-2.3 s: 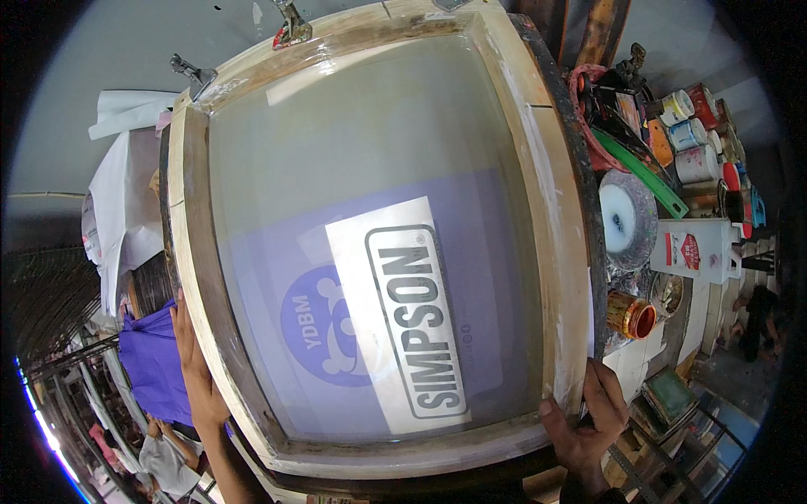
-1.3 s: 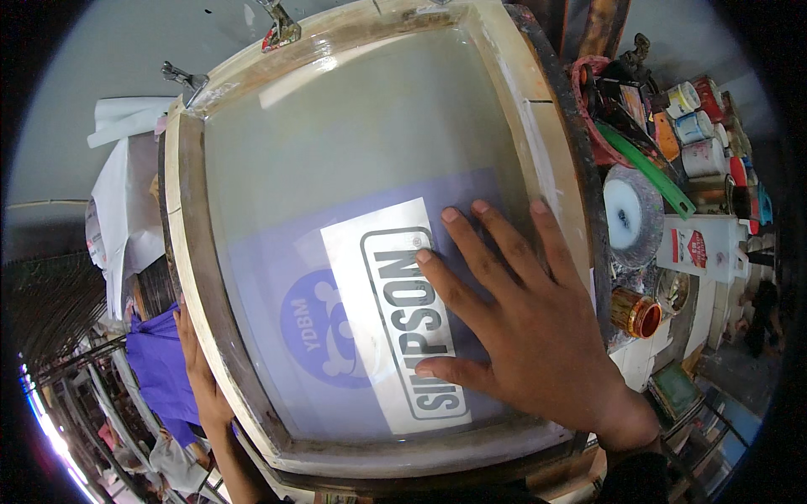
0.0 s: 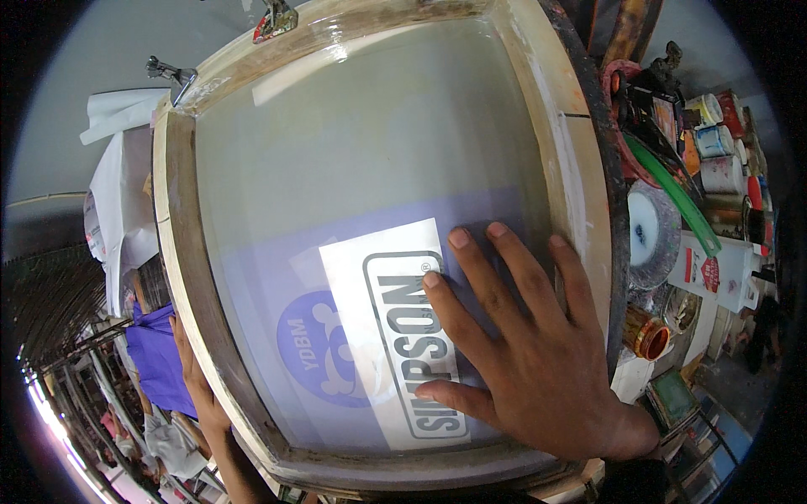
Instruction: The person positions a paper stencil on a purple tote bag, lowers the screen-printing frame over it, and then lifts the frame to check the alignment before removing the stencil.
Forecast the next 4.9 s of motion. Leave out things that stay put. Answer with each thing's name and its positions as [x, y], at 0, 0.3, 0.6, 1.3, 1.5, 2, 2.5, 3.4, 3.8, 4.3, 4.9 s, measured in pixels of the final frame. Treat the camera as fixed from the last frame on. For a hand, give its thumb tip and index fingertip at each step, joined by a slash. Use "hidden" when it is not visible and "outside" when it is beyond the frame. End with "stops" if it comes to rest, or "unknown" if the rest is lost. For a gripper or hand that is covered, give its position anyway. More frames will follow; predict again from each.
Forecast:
purple tote bag: [356, 328] [355, 328] [355, 328] [355, 413] [355, 413] [355, 413] [355, 413] [355, 413] [361, 303] [354, 281] [352, 281]
left hand: [228, 366]/[198, 318] [229, 369]/[200, 322] [230, 368]/[201, 320] [296, 365]/[300, 302] [381, 334]/[418, 265] [394, 326]/[415, 263] [390, 320]/[415, 260] [386, 346]/[403, 272] [295, 479]/[216, 408] [292, 448]/[234, 410] [289, 455]/[244, 415]
right hand: [425, 395]/[445, 292] [425, 400]/[447, 294] [423, 397]/[447, 294] [428, 384]/[446, 281] [439, 373]/[442, 278] [464, 213]/[471, 197] [452, 212]/[463, 194] [460, 207]/[474, 188] [456, 220]/[465, 187] [452, 234]/[480, 201] [457, 242]/[482, 214]

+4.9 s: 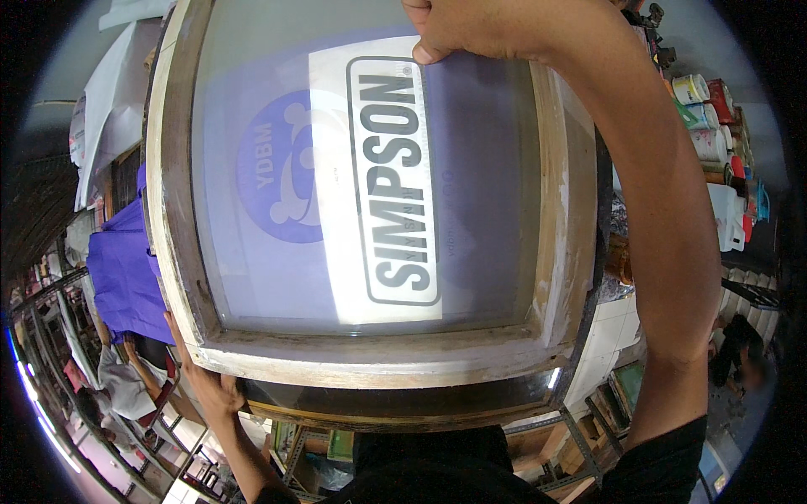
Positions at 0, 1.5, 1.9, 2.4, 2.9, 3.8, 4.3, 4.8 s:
left hand: [229, 365]/[189, 318] [228, 366]/[188, 322] [230, 364]/[191, 319] [230, 365]/[187, 320] [229, 365]/[189, 319] [235, 365]/[187, 314] [329, 407]/[265, 315] [439, 398]/[422, 281]
right hand: [442, 57]/[466, 54] [438, 56]/[456, 45] [440, 55]/[454, 44] [439, 56]/[455, 48] [438, 56]/[456, 48] [443, 57]/[457, 49] [442, 55]/[452, 46] [440, 57]/[455, 53]

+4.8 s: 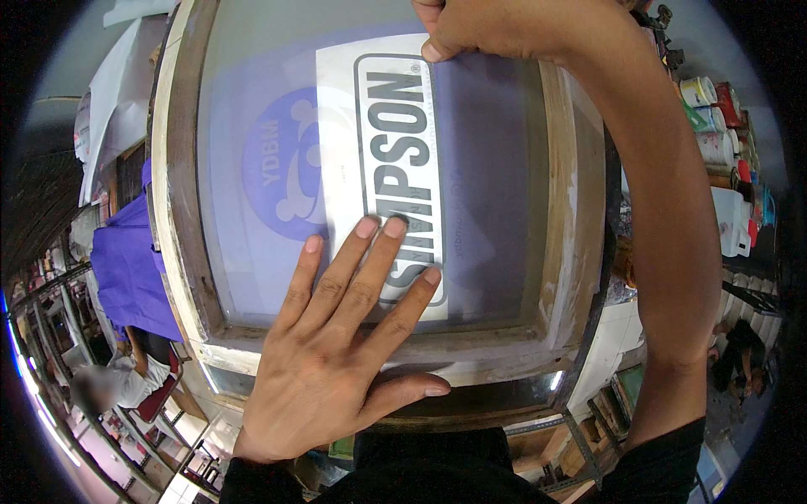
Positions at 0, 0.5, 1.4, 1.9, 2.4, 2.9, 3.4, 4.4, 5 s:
left hand: [442, 400]/[428, 281] [442, 394]/[435, 278] [434, 385]/[435, 291] [425, 393]/[438, 296] [422, 398]/[437, 300] [418, 403]/[437, 301] [425, 395]/[428, 300] unknown
right hand: [448, 55]/[464, 52] [442, 57]/[469, 61] [450, 185]/[436, 98] [432, 190]/[432, 111] [431, 190]/[433, 117] [436, 193]/[434, 113] [447, 162]/[430, 92] [481, 205]/[433, 76] [479, 204]/[431, 76]

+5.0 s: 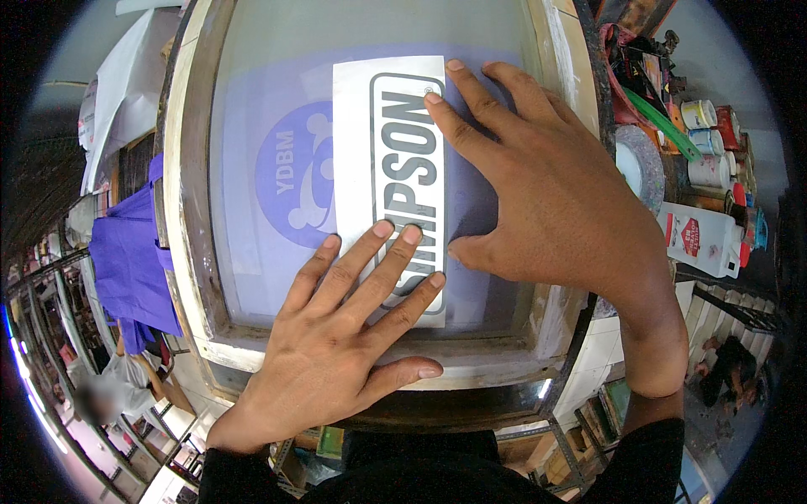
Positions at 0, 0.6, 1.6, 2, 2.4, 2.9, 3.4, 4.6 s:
wooden screen-printing frame: [383, 127] [383, 127] [383, 127] [383, 127] [383, 127] [357, 126] [360, 118] hidden
right hand: [480, 221]/[443, 97] [449, 231]/[444, 102] [472, 239]/[473, 106] [467, 238]/[466, 105] [455, 233]/[459, 169] [436, 348]/[471, 308] [456, 342]/[478, 318] unknown

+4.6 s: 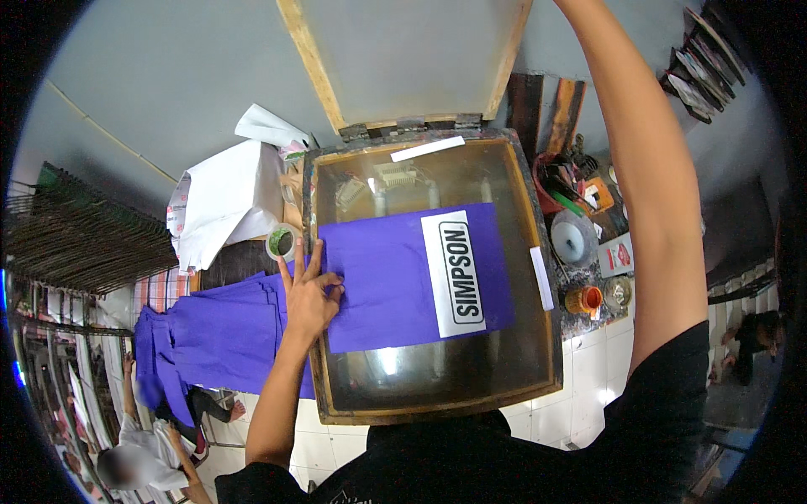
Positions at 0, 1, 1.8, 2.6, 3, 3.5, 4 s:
wooden screen-printing frame: [410, 31] [404, 104] stops
white paper strip: [427, 149] [427, 149] [427, 149] [455, 140] [407, 160] [420, 143] [440, 187]
right hand: outside [449, 288]/[439, 277] [453, 294]/[437, 279] [409, 163]/[397, 163] [410, 163]/[400, 165] [418, 135]/[414, 134] [438, 191]/[423, 172]

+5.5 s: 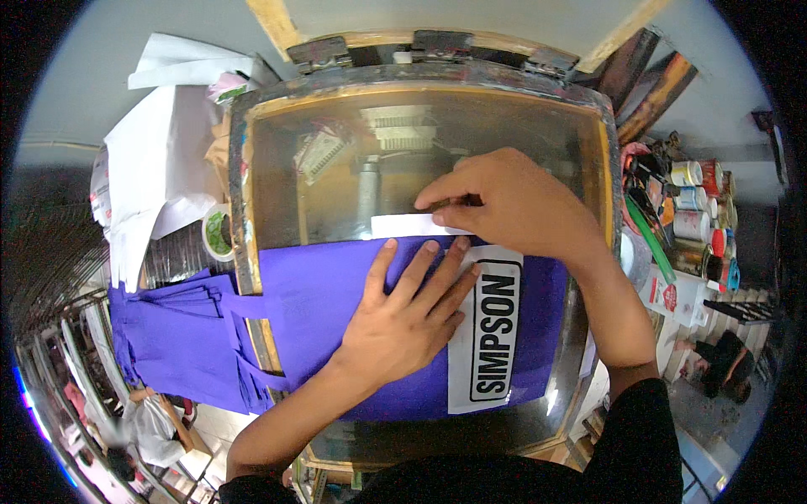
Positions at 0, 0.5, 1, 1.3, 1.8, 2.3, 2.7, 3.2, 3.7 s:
white paper strip: [422, 226] [433, 224] [441, 222] [443, 222] [444, 221] [443, 222] [450, 220] [446, 221] [443, 218]
right hand: [446, 216]/[440, 203] [468, 214]/[469, 212] [494, 212]/[494, 207] [495, 211]/[495, 207] [504, 216]/[507, 211] [513, 222]/[518, 206] [530, 227]/[528, 207] [515, 220]/[521, 200] [477, 211]/[485, 200]

